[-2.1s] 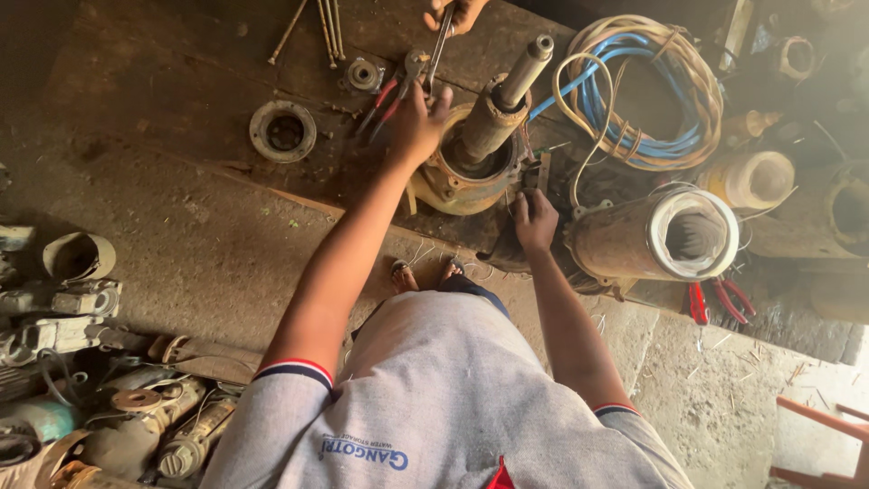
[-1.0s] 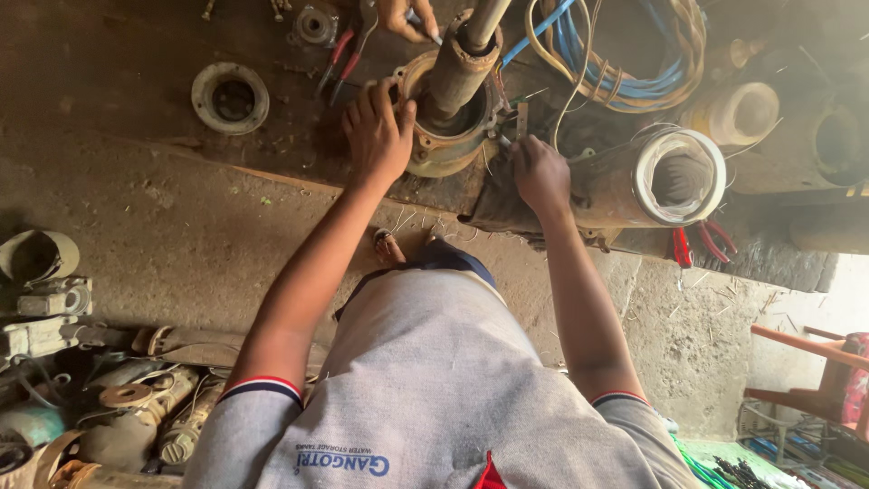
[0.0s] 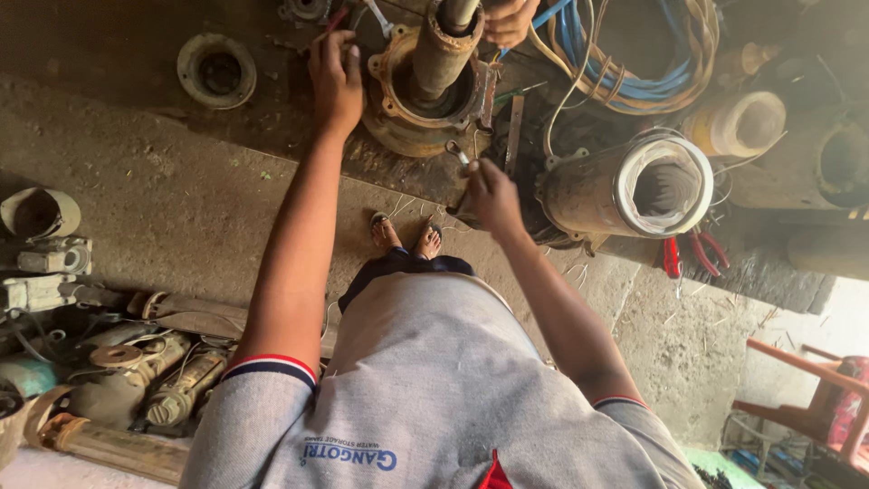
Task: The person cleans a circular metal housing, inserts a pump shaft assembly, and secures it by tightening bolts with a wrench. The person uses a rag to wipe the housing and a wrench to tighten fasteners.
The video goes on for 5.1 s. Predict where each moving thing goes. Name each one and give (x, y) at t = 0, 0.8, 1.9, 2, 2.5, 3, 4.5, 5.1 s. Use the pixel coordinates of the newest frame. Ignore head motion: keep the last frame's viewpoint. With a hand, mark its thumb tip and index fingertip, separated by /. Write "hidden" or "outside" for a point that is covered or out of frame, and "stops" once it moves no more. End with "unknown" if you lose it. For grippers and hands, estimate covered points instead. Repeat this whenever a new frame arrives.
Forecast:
round metal pump housing with shaft: (429, 84) (442, 98) (445, 93) (447, 93) (436, 99) (434, 89) (428, 82) (437, 91)
ring wrench: (474, 174) (435, 165) (467, 170) (489, 169) (491, 160) (484, 161) (509, 153) (486, 170)
left hand: (354, 50)/(351, 36) (400, 134)/(334, 57) (405, 134)/(342, 55) (405, 136)/(343, 56) (405, 136)/(337, 59) (403, 134)/(336, 59) (403, 146)/(339, 58) (404, 145)/(337, 59)
right hand: (473, 166)/(466, 172) (454, 141)/(442, 139) (469, 155)/(455, 161) (485, 156)/(479, 164) (481, 144)/(469, 154) (479, 151)/(472, 158) (485, 131)/(476, 150) (482, 142)/(470, 158)

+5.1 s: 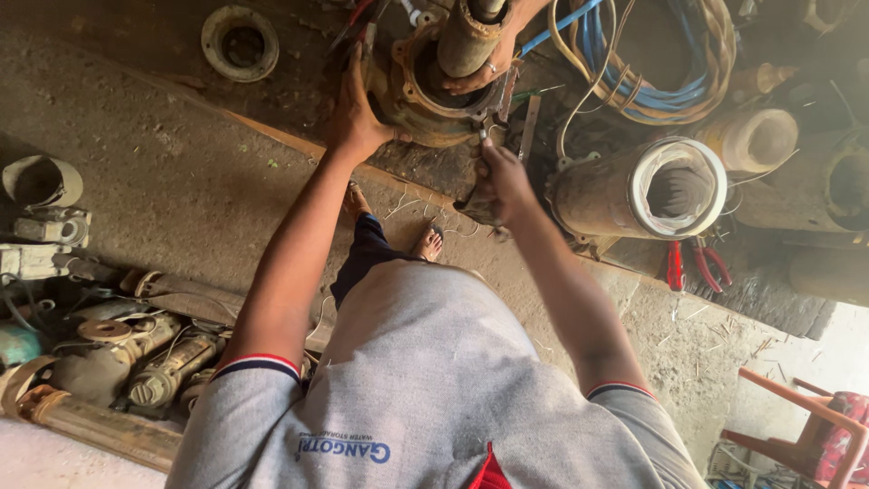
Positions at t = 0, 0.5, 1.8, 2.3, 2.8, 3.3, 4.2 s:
ring wrench: (492, 171) (491, 165) (505, 167) (490, 155) (395, 180) (483, 161) (464, 179)
left hand: (412, 140)/(353, 48) (422, 145)/(356, 71) (440, 155)/(361, 88) (435, 163)/(382, 93) (432, 147)/(393, 104) (431, 155)/(391, 113) (426, 148)/(389, 106)
right hand: (490, 143)/(476, 158) (486, 153)/(475, 160) (502, 164)/(495, 157) (463, 150)/(465, 151) (420, 151)/(403, 153) (466, 154)/(470, 156) (452, 172)/(448, 170)

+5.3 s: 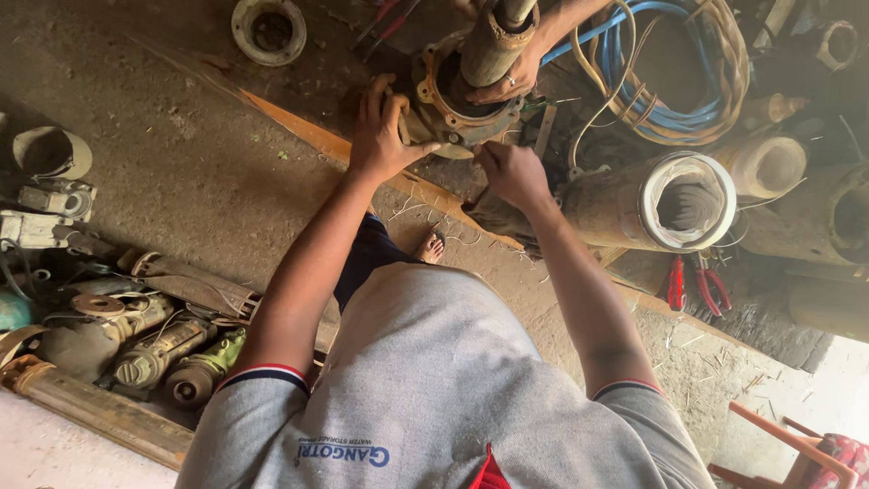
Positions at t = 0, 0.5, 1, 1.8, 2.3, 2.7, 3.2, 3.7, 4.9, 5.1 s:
ring wrench: (494, 158) (470, 175) (479, 170) (425, 179) (503, 153) (453, 194) (504, 143) (455, 195) (553, 129) (553, 129)
left hand: (434, 144)/(404, 103) (438, 146)/(405, 102) (437, 144)/(404, 102) (433, 144)/(402, 103) (433, 147)/(403, 104) (434, 145)/(401, 98) (439, 145)/(401, 103) (430, 142)/(398, 95) (444, 134)/(409, 87) (442, 132)/(412, 87)
right hand: (478, 149)/(481, 158) (458, 154)/(450, 172) (470, 159)/(467, 168) (434, 149)/(419, 157) (470, 137)/(478, 143) (454, 151)/(438, 166) (469, 133)/(471, 143) (452, 148)/(445, 157) (746, 225)/(766, 219) (715, 229)/(739, 237)

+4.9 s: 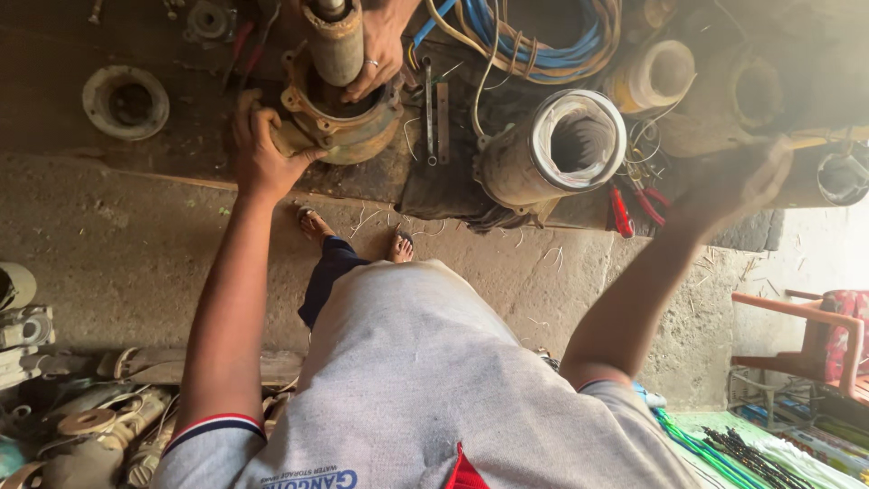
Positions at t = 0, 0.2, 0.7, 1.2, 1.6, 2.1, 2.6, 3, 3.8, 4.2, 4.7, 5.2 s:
round metal pump housing with shaft: (339, 92) (339, 94) (331, 92) (332, 93) (329, 82) (327, 90) (362, 89) (357, 100) (375, 89) (375, 89) (375, 89) (370, 99)
metal-handled hammer: hidden hidden hidden hidden hidden (601, 109) (665, 165) (687, 183) (517, 179) (349, 113) (436, 169) (415, 174)
thin white strips: hidden hidden hidden hidden hidden hidden hidden (749, 158) (593, 147) (796, 63) (687, 108) (687, 108)
left hand: (329, 153)/(274, 119) (326, 151)/(275, 118) (315, 151)/(265, 115) (317, 150)/(269, 113) (314, 142)/(264, 99) (295, 147)/(258, 112) (313, 134)/(287, 83) (294, 110)/(284, 77) (520, 154)/(499, 121) (278, 90)/(253, 102) (351, 113)/(329, 90) (328, 64)/(320, 58)
right hand: (637, 142)/(654, 130) (621, 153)/(645, 153) (542, 197)/(556, 192) (515, 209)/(528, 204) (563, 194)/(569, 189) (588, 105)/(596, 109) (656, 172)/(651, 171) (692, 194)/(687, 168) (541, 182)/(545, 167) (756, 85)/(788, 31) (440, 192)/(441, 153) (443, 191)/(450, 164)

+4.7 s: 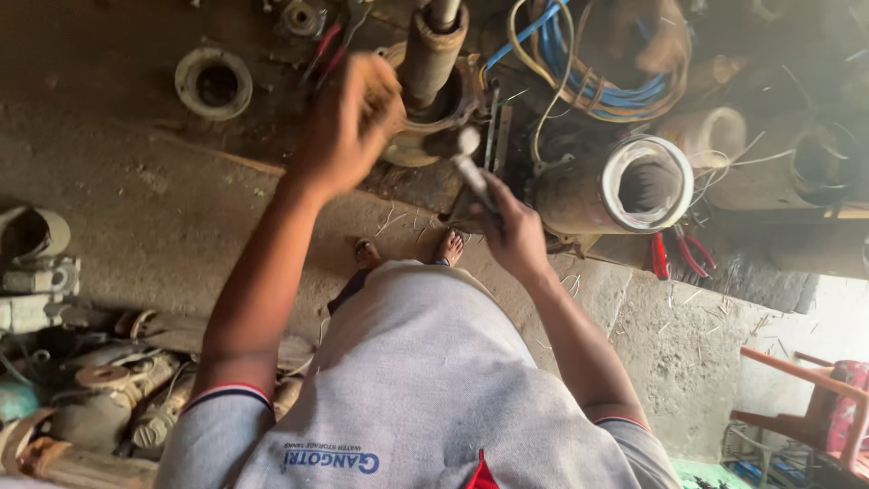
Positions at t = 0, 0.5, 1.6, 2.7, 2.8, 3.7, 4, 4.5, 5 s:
round metal pump housing with shaft: (424, 95) (418, 100) (422, 94) (427, 95) (426, 98) (439, 86) (445, 82) stops
metal-handled hammer: (474, 177) (451, 179) (495, 207) (503, 196) (502, 193) (456, 180) (426, 157) (427, 139) (408, 150)
left hand: (400, 111)/(382, 86) (383, 61)/(376, 54) (388, 60)/(379, 51) (398, 178)/(381, 129) (424, 177)/(412, 154) (384, 88)/(377, 74) (393, 83)/(379, 63) (392, 84)/(381, 62) (391, 83)/(388, 67)
right hand: (475, 200)/(482, 162) (476, 199)/(488, 174) (481, 217)/(490, 191) (505, 225)/(512, 197) (508, 224)/(515, 196) (475, 224)/(470, 197) (439, 189)/(431, 157) (440, 191)/(432, 150) (426, 188)/(414, 156)

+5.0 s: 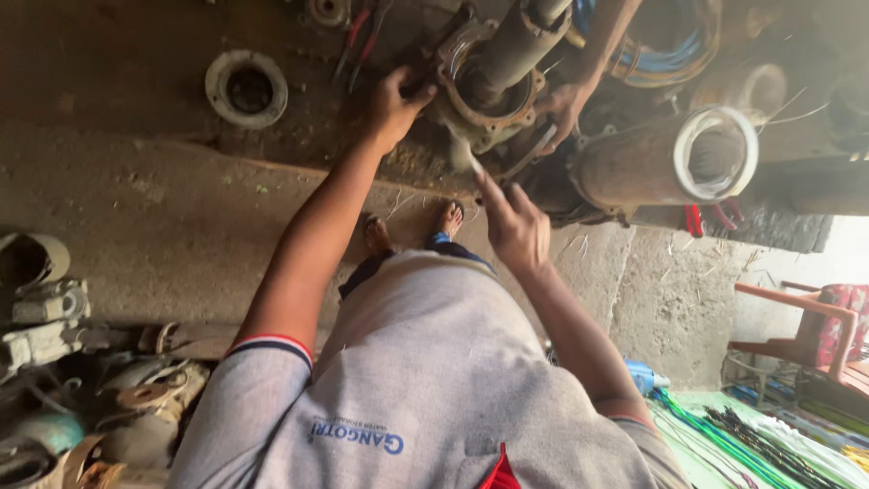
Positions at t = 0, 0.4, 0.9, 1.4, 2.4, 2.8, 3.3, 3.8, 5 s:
metal-handled hammer: (471, 163) (480, 176) (539, 193) (533, 174) (466, 194) (482, 180) (504, 147) (623, 38) (569, 33)
left hand: (436, 89)/(430, 72) (437, 91)/(432, 76) (435, 94)/(426, 73) (435, 91)/(424, 82) (437, 94)/(420, 71) (437, 93)/(420, 68) (437, 85)/(425, 71) (427, 88)/(419, 78) (419, 89)/(397, 71)
right hand: (489, 199)/(481, 170) (490, 198)/(476, 166) (538, 227)/(549, 196) (536, 227)/(541, 189) (494, 218)/(479, 190) (502, 216)/(485, 179) (524, 192)/(525, 156) (612, 96)/(628, 58) (578, 84)/(586, 48)

